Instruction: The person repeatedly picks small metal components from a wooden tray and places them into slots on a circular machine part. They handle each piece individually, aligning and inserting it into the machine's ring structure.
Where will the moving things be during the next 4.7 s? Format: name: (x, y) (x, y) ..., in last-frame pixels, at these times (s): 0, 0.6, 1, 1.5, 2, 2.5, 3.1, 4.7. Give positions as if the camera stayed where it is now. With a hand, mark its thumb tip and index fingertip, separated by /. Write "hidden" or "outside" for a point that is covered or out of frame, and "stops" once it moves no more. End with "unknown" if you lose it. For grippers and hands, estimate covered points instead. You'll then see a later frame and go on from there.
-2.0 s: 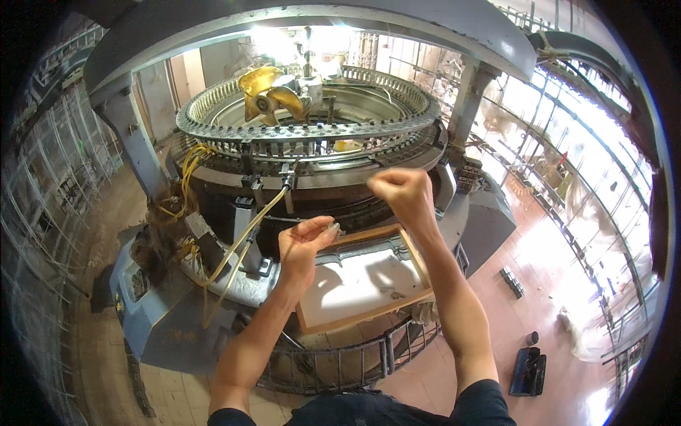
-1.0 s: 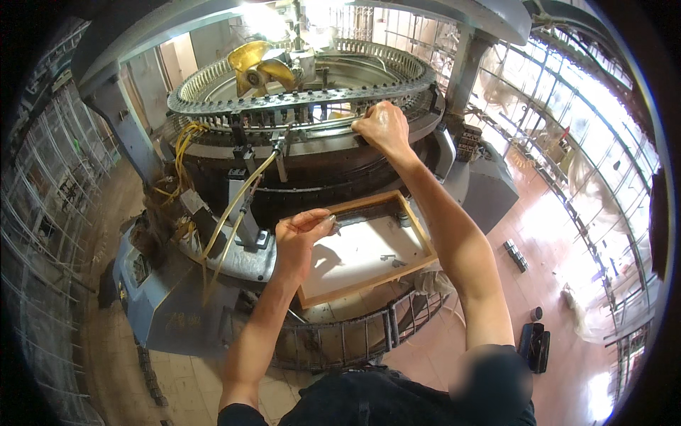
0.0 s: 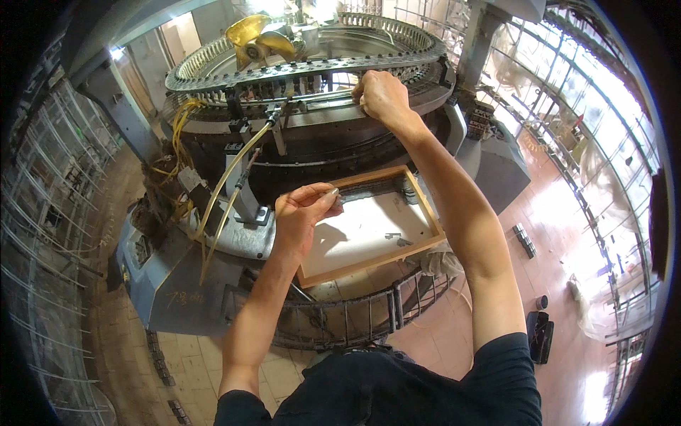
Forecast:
stack of small flat metal pieces: (335, 195) (322, 185) (326, 184) (321, 190) (321, 189) (320, 191) (317, 193) (321, 177)
left hand: (330, 193)/(332, 188) (317, 184)/(318, 178) (319, 181)/(318, 175) (316, 189)/(316, 186) (314, 189)/(315, 185) (315, 191)/(315, 187) (313, 193)/(312, 189) (313, 176)/(315, 173)
right hand: (367, 97)/(357, 94) (348, 124)/(349, 122) (337, 181)/(339, 181) (338, 93)/(347, 99) (337, 96)/(347, 98) (343, 100)/(347, 101) (338, 99)/(345, 99) (325, 178)/(330, 177)

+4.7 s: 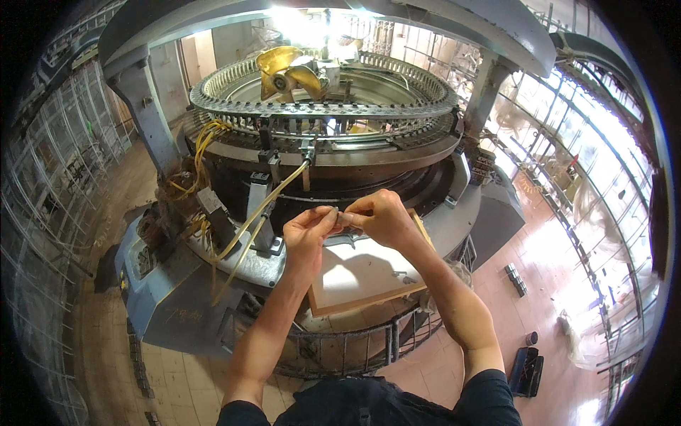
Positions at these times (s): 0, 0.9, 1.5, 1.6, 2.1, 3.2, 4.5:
stack of small flat metal pieces: (338, 214) (322, 208) (325, 221) (326, 222) (326, 221) (343, 227) hidden
left hand: (331, 213)/(332, 210) (317, 213)/(318, 209) (322, 221)/(323, 217) (322, 221)/(322, 217) (322, 220)/(323, 218) (339, 228)/(338, 225) (333, 267)/(329, 254)
right hand: (343, 216)/(347, 215) (340, 195)/(345, 197) (346, 140)/(355, 145) (344, 140)/(353, 144) (348, 144)/(346, 142) (369, 215)/(370, 206) (405, 230)/(404, 219)

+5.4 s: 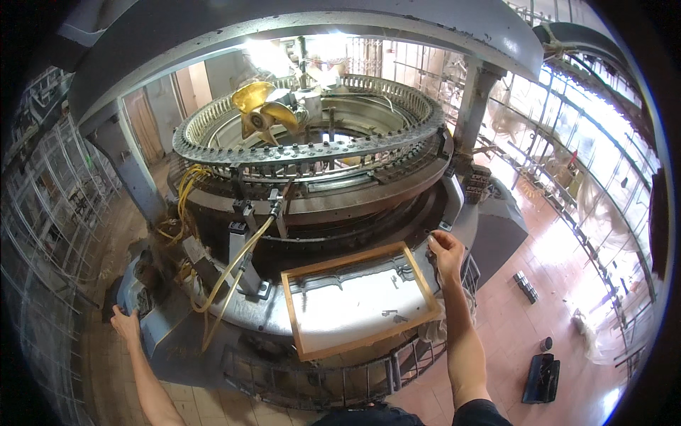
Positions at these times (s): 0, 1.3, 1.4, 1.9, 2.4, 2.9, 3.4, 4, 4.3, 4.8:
stack of small flat metal pieces: (431, 239) (426, 242) (426, 242) (424, 241) (388, 301) (364, 313) (368, 310) (373, 286) (381, 273) (373, 269)
left hand: (133, 311)/(118, 306) (131, 311)/(118, 309) (132, 312)/(118, 310) (130, 311)/(118, 309) (318, 346)/(311, 331) (367, 320)/(369, 306) (370, 313)/(370, 304) (376, 288)/(376, 282) (380, 272)/(381, 267) (370, 264)/(368, 262)
right hand: (429, 239)/(430, 234) (424, 244)/(424, 238) (424, 244)/(424, 238) (424, 242)/(424, 238) (394, 304)/(392, 294) (401, 282)/(406, 270) (405, 280)/(405, 279) (398, 282)/(403, 282) (389, 277)/(392, 276) (382, 271)/(381, 264)

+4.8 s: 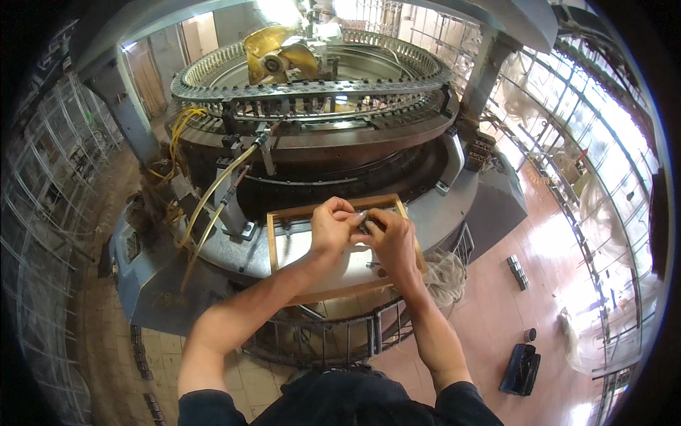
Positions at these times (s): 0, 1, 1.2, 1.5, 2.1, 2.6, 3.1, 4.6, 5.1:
stack of small flat metal pieces: (363, 218) (360, 227) (356, 228) (351, 223) (338, 164) (316, 120) hidden hidden hidden
left hand: (360, 213)/(358, 212) (357, 229)/(347, 221) (356, 231)/(345, 223) (352, 231)/(340, 225) (347, 179)/(331, 178) (337, 128)/(324, 127) (309, 104)/(303, 97) (306, 114)/(369, 96) (308, 118)/(371, 99)
right hand: (371, 221)/(371, 214) (356, 244)/(356, 207) (353, 245)/(351, 211) (352, 239)/(353, 213) (341, 174)/(335, 155) (334, 116)/(324, 109) (306, 93)/(302, 88) (305, 127)/(309, 106) (308, 121)/(316, 101)

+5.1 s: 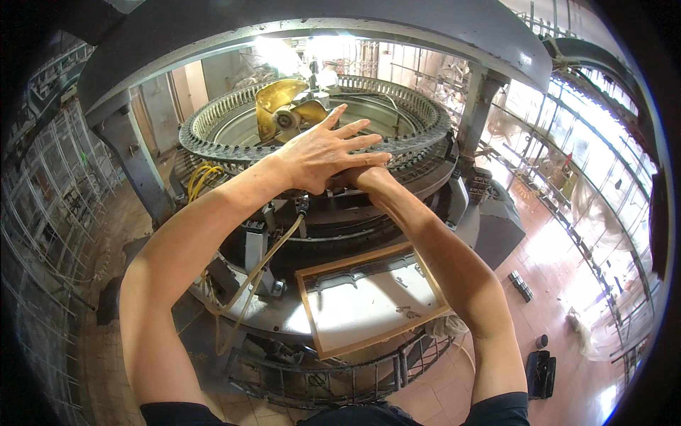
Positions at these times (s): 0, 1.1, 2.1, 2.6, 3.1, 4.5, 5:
left hand: (328, 176)/(390, 157) (337, 178)/(398, 157) (340, 177)/(400, 155) (343, 178)/(401, 155) (344, 176)/(404, 154) stops
right hand: (327, 178)/(330, 156) (332, 168)/(334, 151) (333, 175)/(337, 158) (335, 168)/(337, 155) (336, 170)/(341, 150) (345, 169)/(347, 154) (350, 174)/(350, 157)

